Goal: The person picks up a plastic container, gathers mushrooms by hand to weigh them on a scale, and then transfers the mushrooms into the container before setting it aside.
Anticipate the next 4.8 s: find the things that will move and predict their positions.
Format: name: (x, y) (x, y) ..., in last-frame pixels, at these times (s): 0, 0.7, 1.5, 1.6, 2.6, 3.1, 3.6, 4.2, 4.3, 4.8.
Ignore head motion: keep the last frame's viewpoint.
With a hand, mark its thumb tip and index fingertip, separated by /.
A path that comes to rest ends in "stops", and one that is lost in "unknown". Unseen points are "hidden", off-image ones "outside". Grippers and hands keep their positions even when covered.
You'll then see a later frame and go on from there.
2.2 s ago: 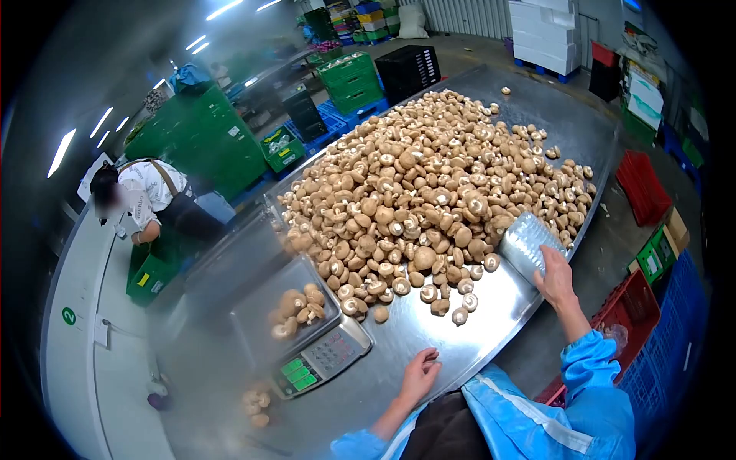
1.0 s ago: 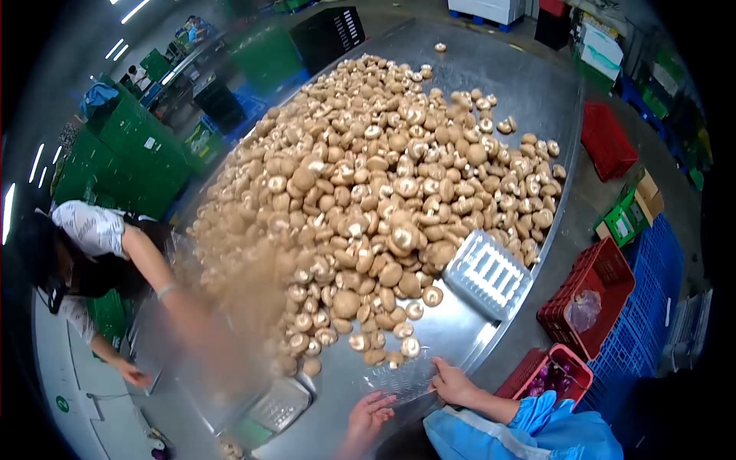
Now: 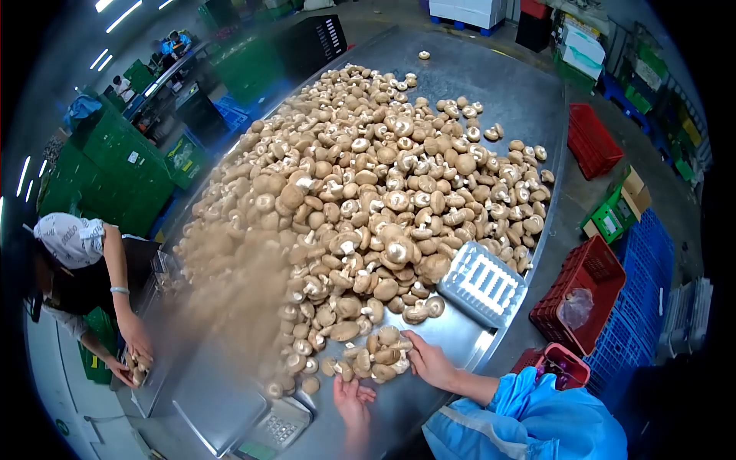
clear plastic tray: (370, 356) (263, 410) (228, 407) stops
clear plastic tray: hidden hidden hidden hidden hidden hidden (483, 283) (481, 285) (480, 287) (479, 310)
left hand: (354, 380)/(347, 371) (251, 429)/(248, 422) (225, 441)/(217, 436) (248, 451)/(240, 444) (225, 441)/(195, 434) (214, 435)/(190, 427) outside/(217, 450) (351, 437)/(349, 427) (354, 435)/(354, 424) (363, 433)/(359, 421)
right hand: (410, 352)/(404, 332) (292, 406)/(284, 392) (292, 401)/(278, 386) (359, 378)/(346, 361) (349, 453)/(334, 445) (352, 447)/(338, 440) (495, 319)/(512, 282) (492, 324)/(507, 279) (492, 324)/(507, 279) (490, 346)/(492, 325)

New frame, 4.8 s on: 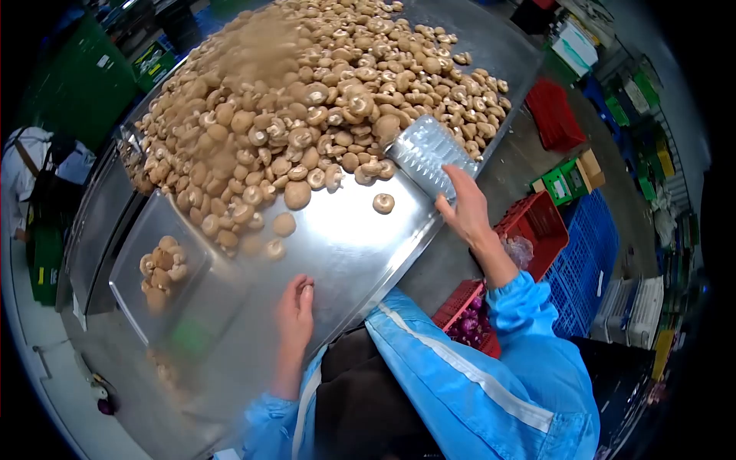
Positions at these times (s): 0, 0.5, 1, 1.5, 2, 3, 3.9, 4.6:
clear plastic tray: (435, 155) (312, 283) (280, 236) (272, 207) (280, 233) (187, 273) (161, 279) (161, 279)
left hand: (309, 288)/(304, 275) (288, 299)/(292, 296) (262, 254)/(263, 248) (253, 224)/(248, 216) (267, 268)/(259, 251) (182, 309)/(171, 291) (141, 342)/(132, 334) (144, 329)/(138, 321)
right hand: (445, 193)/(447, 168) (348, 260)/(342, 242) (312, 220)/(308, 210) (298, 188)/(294, 188) (318, 221)/(312, 204) (210, 254)/(215, 244) (161, 248)/(148, 237) (160, 265)/(152, 246)

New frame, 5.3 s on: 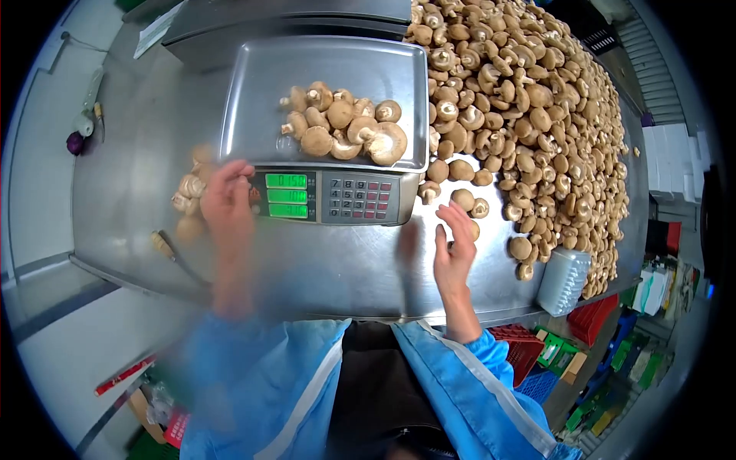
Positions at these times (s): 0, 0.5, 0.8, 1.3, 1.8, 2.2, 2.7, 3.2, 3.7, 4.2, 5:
clear plastic tray: hidden hidden hidden (580, 283) (573, 280) (573, 279) (579, 279) (479, 313) (467, 287) (511, 197) (494, 245)
left hand: (240, 177)/(241, 161) (429, 266)/(437, 250) (454, 268)/(447, 243) (435, 249)/(432, 230) (440, 266)/(441, 252) (455, 265)/(458, 255) (466, 280)/(470, 271) (466, 294)/(469, 281) (448, 289)/(443, 280) (485, 181)/(488, 182) (464, 235)/(462, 228)
right hand: (440, 228)/(439, 214) (537, 289)/(547, 281) (519, 281)/(536, 270) (575, 291)/(598, 292) (565, 290)/(589, 281) (558, 291)/(588, 283) (560, 294)/(587, 284) (496, 321)/(491, 308) (485, 308)/(491, 292) (532, 214)/(527, 212) (517, 265)/(514, 252)

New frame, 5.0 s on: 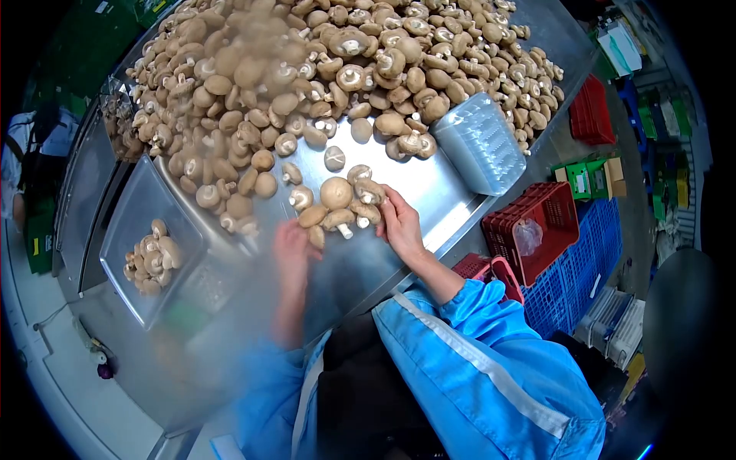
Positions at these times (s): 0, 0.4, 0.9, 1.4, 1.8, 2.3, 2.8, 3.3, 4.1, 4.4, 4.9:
clear plastic tray: (337, 208) (341, 234) (341, 234) (341, 234) (341, 234) (341, 234) (328, 240) (329, 239) (334, 237) (334, 237) (334, 244)
oval brown mushroom: (391, 124) (391, 124) (382, 130) (354, 219) (347, 225) stops
mushroom with star-cracked cap: (335, 159) (335, 159) (335, 159) (335, 159) (337, 165) (319, 217) (320, 208) (317, 202) (312, 228) stops
left hand: (301, 229)/(301, 220) (305, 263)/(304, 258) (302, 266)/(299, 260) (304, 264)/(301, 258) (302, 264)/(300, 259) (295, 262)/(287, 246) (296, 251)/(296, 241) (304, 233)/(306, 211) (307, 253)/(292, 227) (312, 255)/(292, 228) (302, 258)/(288, 233)
right hand: (383, 199)/(374, 187) (409, 193)/(407, 185) (385, 144)/(387, 121) (365, 216)/(364, 193) (340, 174)/(332, 149) (325, 228)/(318, 205) (325, 219)/(322, 197) (320, 210)/(320, 191) (317, 236)/(310, 217) (318, 236)/(315, 223) (334, 209)/(329, 189)

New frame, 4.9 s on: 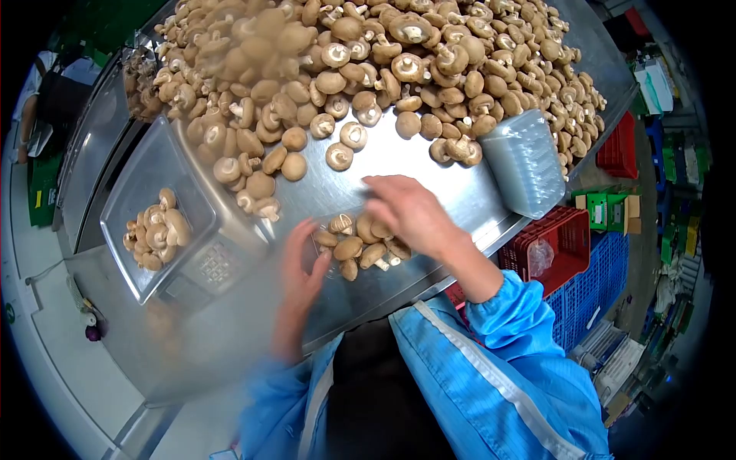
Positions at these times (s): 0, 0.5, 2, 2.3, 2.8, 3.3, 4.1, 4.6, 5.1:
clear plastic tray: (156, 231) (156, 231) (150, 239) (117, 232) (82, 177) (79, 171) stops
clear plastic tray: (362, 243) (364, 238) (249, 271) (213, 267) (161, 223) (154, 218) stops
small brown mushroom: (168, 198) (168, 198) (153, 207) (113, 197) hidden hidden hidden hidden hidden
oval brown mushroom: (369, 228) (383, 223) (262, 259) (218, 251) (154, 208) (145, 207) (145, 207) hidden hidden
mushroom with star-cracked cap: (340, 224) (336, 223) (206, 250) (173, 251) (134, 219) (131, 217) hidden hidden hidden
left hand: (325, 254)/(313, 225) (326, 274)/(318, 257) (142, 273)/(137, 273) (117, 269)/(112, 271) (82, 220)/(85, 215) (105, 276)/(104, 269) (112, 249)/(105, 231) (342, 309)/(347, 297) (341, 309)/(338, 295)
right hand: (373, 207)/(370, 183) (416, 250)/(408, 228) (293, 289)/(287, 267) (254, 277)/(247, 255) (185, 221)/(185, 211) (198, 221)/(195, 209) (363, 280)/(357, 274) (366, 284)/(371, 294) (527, 184)/(560, 153)

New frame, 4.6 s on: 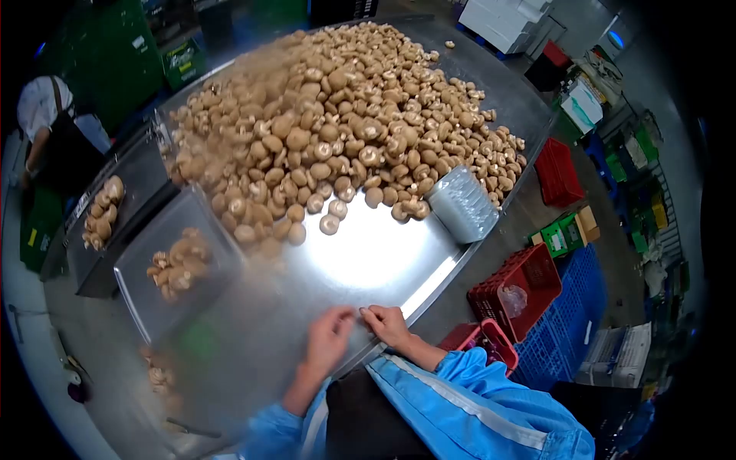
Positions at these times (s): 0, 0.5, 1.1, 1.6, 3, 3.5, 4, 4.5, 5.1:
clear plastic tray: (470, 200) (470, 200) (468, 196) (438, 209) (319, 208) (324, 204) (349, 270) (362, 290) (362, 290)
round mushroom with white stem: hidden hidden hidden hidden hidden hidden (390, 245) (390, 245) (400, 271)
small brown mushroom: hidden hidden hidden hidden hidden hidden (311, 246) (311, 246) (328, 265)
left hand: (349, 322)/(351, 312) (349, 319)/(345, 311) (380, 320)/(378, 311) (356, 312)/(347, 294) (297, 227)/(299, 223) (306, 229)/(299, 220) (325, 290)/(321, 284) (311, 298)/(302, 279) (331, 269)/(325, 248)
right hand: (363, 311)/(367, 323) (464, 215)/(482, 186) (461, 218)/(482, 185) (440, 239)/(455, 196) (349, 203)/(346, 204) (358, 197)/(352, 191) (387, 260)/(379, 254) (415, 261)/(408, 251) (402, 284)/(401, 255)

